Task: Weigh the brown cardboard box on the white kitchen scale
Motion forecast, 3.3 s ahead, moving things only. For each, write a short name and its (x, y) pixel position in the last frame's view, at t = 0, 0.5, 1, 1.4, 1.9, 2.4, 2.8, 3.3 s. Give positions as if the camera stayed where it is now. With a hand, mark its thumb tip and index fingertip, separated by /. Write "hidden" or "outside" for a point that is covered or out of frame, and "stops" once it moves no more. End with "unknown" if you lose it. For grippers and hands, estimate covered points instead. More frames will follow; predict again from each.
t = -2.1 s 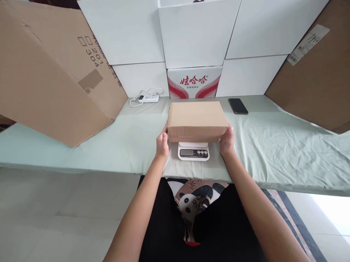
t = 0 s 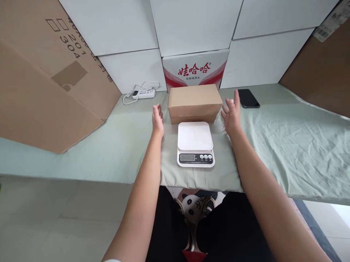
small brown cardboard box: (194, 103) (194, 103) (194, 103) (195, 103) (195, 100) (198, 99) (199, 118) (199, 120)
left hand: (152, 104)/(161, 102) (151, 104)/(160, 101) (157, 104)/(167, 103) (162, 105)/(174, 105) (168, 107)/(173, 103) (158, 120)/(169, 107) (158, 139)/(172, 125) (160, 140)/(172, 127)
right hand: (229, 100)/(235, 90) (237, 100)/(239, 91) (230, 102)/(229, 92) (221, 106)/(220, 95) (214, 108)/(220, 93) (222, 121)/(242, 92) (221, 138)/(238, 113) (221, 139)/(236, 116)

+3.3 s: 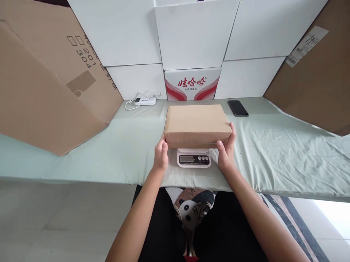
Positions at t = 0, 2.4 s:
small brown cardboard box: (197, 126) (192, 111)
left hand: (163, 142)/(173, 132) (160, 110)/(166, 109)
right hand: (216, 142)/(229, 123) (219, 111)/(224, 102)

